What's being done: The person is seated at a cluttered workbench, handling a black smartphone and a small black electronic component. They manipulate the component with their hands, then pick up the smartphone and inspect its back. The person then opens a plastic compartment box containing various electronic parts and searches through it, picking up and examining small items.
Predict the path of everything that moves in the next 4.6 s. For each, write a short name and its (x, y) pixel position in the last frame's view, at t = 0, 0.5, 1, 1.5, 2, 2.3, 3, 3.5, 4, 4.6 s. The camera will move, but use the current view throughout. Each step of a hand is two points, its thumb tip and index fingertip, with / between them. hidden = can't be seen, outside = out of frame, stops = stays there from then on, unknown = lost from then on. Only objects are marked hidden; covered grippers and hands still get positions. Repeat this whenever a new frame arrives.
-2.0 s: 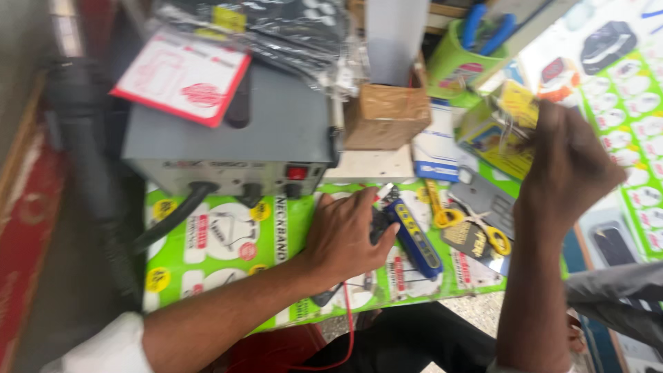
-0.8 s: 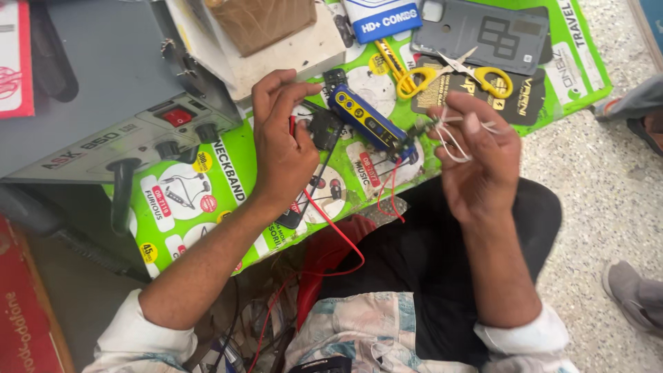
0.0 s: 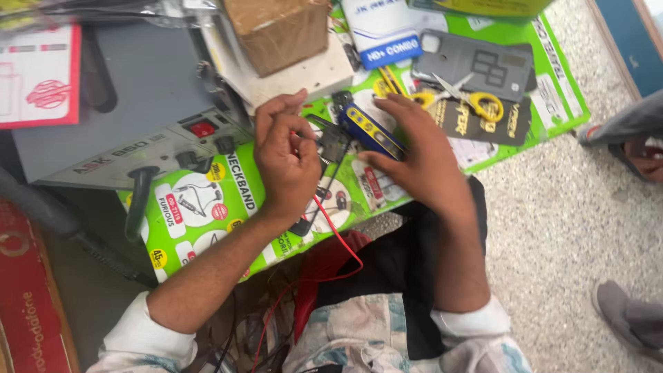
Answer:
red cable: (344, 243) (315, 251) (259, 279) (179, 232) (191, 265) (179, 160) stops
blue and yellow handheld tool: (371, 132) (377, 121) (360, 123) (366, 120) (364, 119) (367, 115) (348, 105) stops
black phone mid-frame: (323, 171) (304, 187) (304, 187) (304, 187) (304, 187) (304, 187) (294, 188) (295, 178) (273, 173) (285, 167)
small black camera lens cover: (342, 100) (342, 100) (342, 100) (342, 100) (342, 100) (342, 100) (342, 100) hidden hidden (327, 125)
left hand: (304, 134)/(309, 132) (176, 233)/(168, 229) (122, 268)/(111, 269) (108, 199)/(70, 182) (205, 144)/(169, 112) (311, 190)/(286, 150) (318, 178)/(290, 121) (322, 185)/(279, 123) (293, 133)/(279, 131) (303, 139)/(305, 122)
right hand: (367, 159)/(381, 102) (369, 136)/(382, 98) (358, 137)/(361, 118) (365, 133)/(367, 116) (363, 130)/(364, 112) (364, 127)/(369, 107) (449, 97)/(450, 85) (304, 118)/(311, 112) (321, 120)/(311, 104) (329, 134)/(333, 110)

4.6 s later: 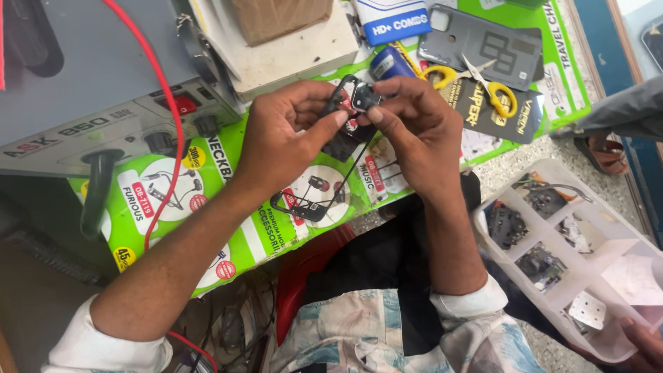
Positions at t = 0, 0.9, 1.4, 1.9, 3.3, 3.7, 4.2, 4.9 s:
black phone mid-frame: (326, 150) (331, 128) (334, 133) (328, 132) (331, 173) (334, 175) (335, 172) (345, 173)
small black camera lens cover: (365, 98) (381, 100) (352, 109) (396, 95) (359, 130) (358, 125) (354, 129) (363, 131)
left hand: (343, 115)/(344, 94) (332, 98)/(336, 60) (348, 93)/(342, 80) (353, 96)/(317, 57) (339, 152)/(362, 99) (349, 143)/(366, 110) (345, 135)/(362, 110) (357, 129)/(371, 112)
right hand: (374, 111)/(381, 83) (388, 114)/(395, 84) (357, 124)/(364, 96) (402, 104)/(411, 80) (369, 130)/(372, 110) (364, 129)/(380, 109) (371, 136)/(377, 103) (371, 140)/(384, 107)

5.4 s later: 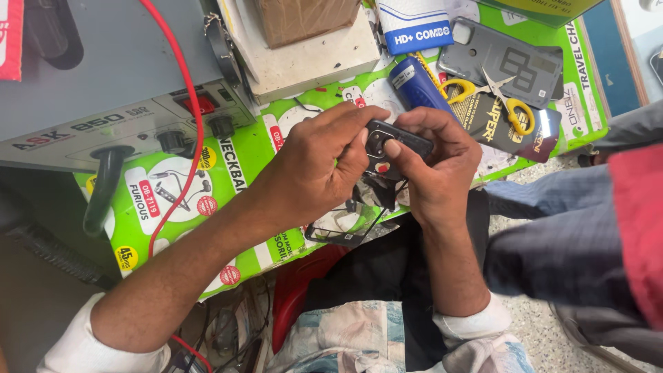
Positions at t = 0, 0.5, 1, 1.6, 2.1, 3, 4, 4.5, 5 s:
black phone mid-frame: (368, 184) (364, 180) (369, 193) (370, 204) (366, 198) (372, 204) (364, 137) (351, 145) (348, 147)
small black camera lens cover: (379, 143) (379, 134) (378, 150) (378, 163) (368, 160) (375, 163) (347, 81) (333, 89) (330, 83)
dark blue phone back cover: (501, 62) (501, 62) (501, 62) (501, 62) (501, 62) (501, 62) (501, 62) (534, 60) (546, 43)
left hand: (367, 136)/(384, 112) (364, 135)/(367, 111) (360, 148)/(366, 134) (350, 144)/(345, 134) (372, 147)/(366, 133) (349, 125)/(329, 128) (339, 60)/(366, 26) (349, 107)/(349, 33) (342, 105)/(370, 44)
right hand: (390, 146)/(407, 119) (389, 139)/(402, 116) (393, 153)/(402, 130) (394, 163)/(400, 140) (382, 160)/(389, 138) (391, 164)/(396, 141) (542, 104)/(588, 91) (511, 103)/(568, 78) (518, 110)/(568, 44)

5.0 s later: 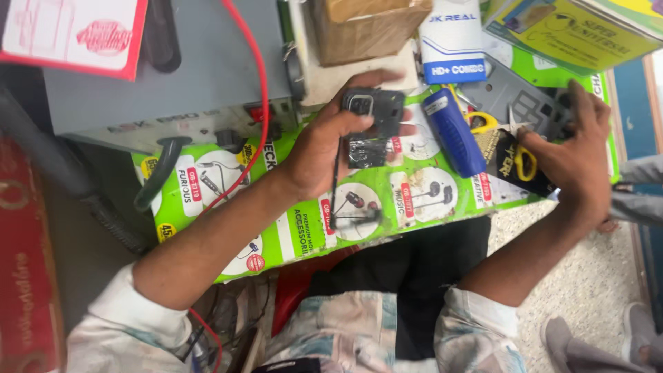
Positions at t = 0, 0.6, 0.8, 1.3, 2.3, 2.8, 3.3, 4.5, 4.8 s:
black phone mid-frame: (367, 159) (369, 118) (363, 105) (380, 112) (399, 122) (385, 129) (387, 121) (429, 134) (440, 136)
small black camera lens cover: (358, 107) (373, 62) (370, 55) (372, 63) (373, 79) (371, 85) (369, 80) hidden hidden
dark blue phone back cover: (518, 102) (613, 66) outside (533, 140) (559, 169) (387, 131) (387, 125) (420, 140) (430, 143)
left hand: (366, 125)/(393, 78) (370, 71)/(412, 65) (369, 60)/(412, 61) (359, 26)/(414, 43) (352, 48)/(408, 50) (343, 49)/(409, 54) (345, 44)/(406, 47) (409, 84)/(410, 64) (410, 88)/(414, 66)
right hand: (521, 139)/(571, 86) (603, 100)/(621, 95) (653, 151)/(653, 133) (533, 201)/(497, 154) (503, 207)/(544, 196) (360, 178)/(401, 151) (356, 172)/(396, 145) (458, 199)/(473, 186) (464, 196)/(481, 186)

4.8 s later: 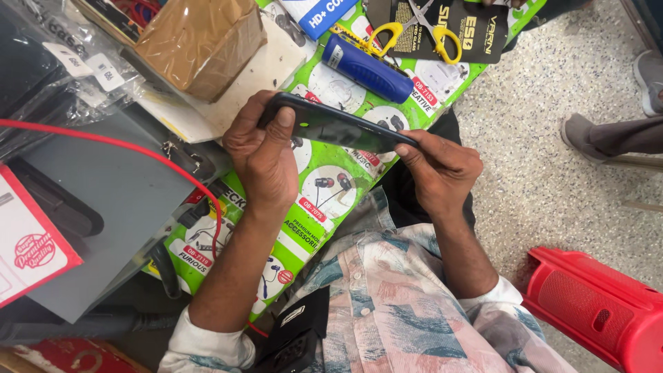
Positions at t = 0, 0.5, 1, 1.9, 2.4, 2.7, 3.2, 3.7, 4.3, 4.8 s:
black phone mid-frame: (342, 122) (342, 127) (366, 98) (376, 102) (334, 90) (328, 83) (319, 77) (314, 75) stops
small black camera lens cover: hidden hidden (364, 74) (376, 66) (383, 62) (367, 45) (361, 34) (358, 28) (352, 20) (347, 23)
dark blue phone back cover: (342, 127) (342, 131) (367, 101) (376, 103) (333, 91) (328, 83) (319, 77) (314, 75) stops
clear plastic compartment box: hidden hidden hidden hidden hidden hidden (449, 118) (528, 192) (476, 171) (455, 122)
left hand: (285, 113)/(277, 93) (316, 127)/(307, 113) (334, 120)/(326, 100) (334, 120)/(324, 100) (297, 106)/(287, 94) (294, 103)/(282, 95) (288, 98)/(276, 89) (279, 91)/(271, 85) (276, 88)/(269, 83) (281, 92)/(272, 86)
right hand: (400, 147)/(408, 130) (378, 139)/(386, 117) (380, 120)/(373, 104) (415, 101)/(423, 86) (491, 101)/(494, 92) (408, 95)/(415, 81) (455, 123)/(467, 109) (594, 228)/(583, 217) (536, 191)/(524, 190) (466, 121)/(468, 115)

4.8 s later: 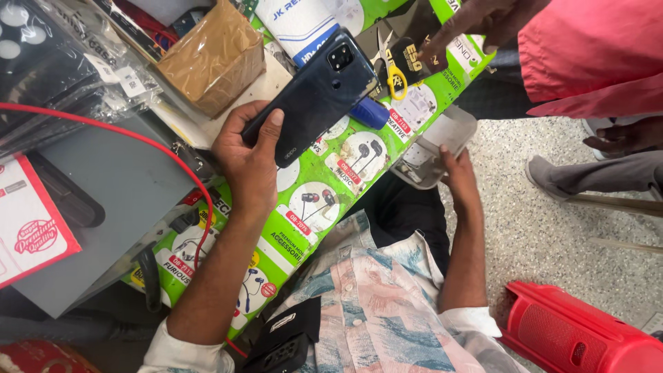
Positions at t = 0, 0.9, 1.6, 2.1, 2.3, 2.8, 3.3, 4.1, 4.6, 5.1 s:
black phone mid-frame: (311, 97) (338, 136) (335, 145) (334, 144) (332, 144) (335, 135) (320, 143) (299, 159) (296, 168) (297, 165)
small black camera lens cover: (341, 57) (385, 115) (384, 130) (384, 131) (382, 132) (390, 126) (361, 174) (326, 204) (319, 212) (320, 208)
dark blue phone back cover: (311, 97) (338, 139) (335, 150) (334, 146) (332, 145) (335, 136) (320, 143) (299, 159) (296, 168) (297, 165)
clear plastic compartment box: (435, 148) (454, 125) stops
flat black phone part: (463, 170) (463, 170) (463, 170) (463, 170) (463, 170) (463, 170) (463, 170) (463, 170) (376, 61) (444, 35)
left hand: (279, 114)/(271, 109) (316, 134)/(309, 127) (316, 143)/(308, 124) (313, 129)/(304, 118) (311, 123)/(300, 118) (304, 116)/(296, 108) (290, 125)/(290, 113) (260, 113)/(275, 99) (262, 119)/(276, 107) (262, 118)/(275, 106)
right hand: (445, 148)/(447, 143) (381, 122)/(381, 96) (385, 137)/(388, 114) (386, 136)/(390, 114) (387, 136)/(390, 115) (388, 142)/(402, 110) (447, 175)/(476, 146) (435, 168)/(444, 151) (379, 76)/(358, 40) (436, 42)/(443, 24)

